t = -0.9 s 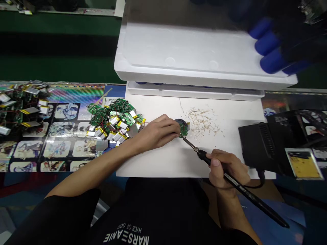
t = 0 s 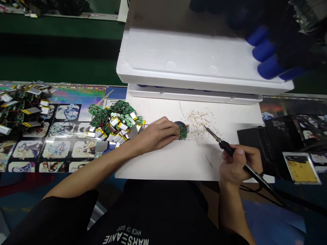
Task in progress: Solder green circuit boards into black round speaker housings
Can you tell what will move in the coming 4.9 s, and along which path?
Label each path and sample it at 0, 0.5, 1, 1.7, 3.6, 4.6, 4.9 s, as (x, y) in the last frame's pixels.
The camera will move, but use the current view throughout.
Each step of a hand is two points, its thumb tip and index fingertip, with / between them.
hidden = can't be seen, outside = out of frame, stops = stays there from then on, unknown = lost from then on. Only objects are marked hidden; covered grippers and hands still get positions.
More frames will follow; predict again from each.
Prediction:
black soldering iron: (238, 157) (237, 154) (223, 152) (222, 153) (226, 140) (221, 152) (222, 154)
round speaker housing with green circuit board: (181, 131) (180, 130) (178, 130) (176, 127) (87, 69) stops
black round speaker housing: hidden outside outside outside outside (188, 142) (184, 142)
left hand: (178, 137)/(179, 138) (177, 136)/(178, 137) (172, 136)/(172, 133) (174, 135)/(170, 131) outside (203, 159)/(190, 137) (148, 133)/(151, 130)
right hand: (238, 148)/(232, 149) (234, 143)/(230, 145) (216, 142)/(217, 142) (216, 143)/(215, 143) (221, 142)/(213, 136) (203, 154)/(205, 146) (202, 155)/(207, 144)

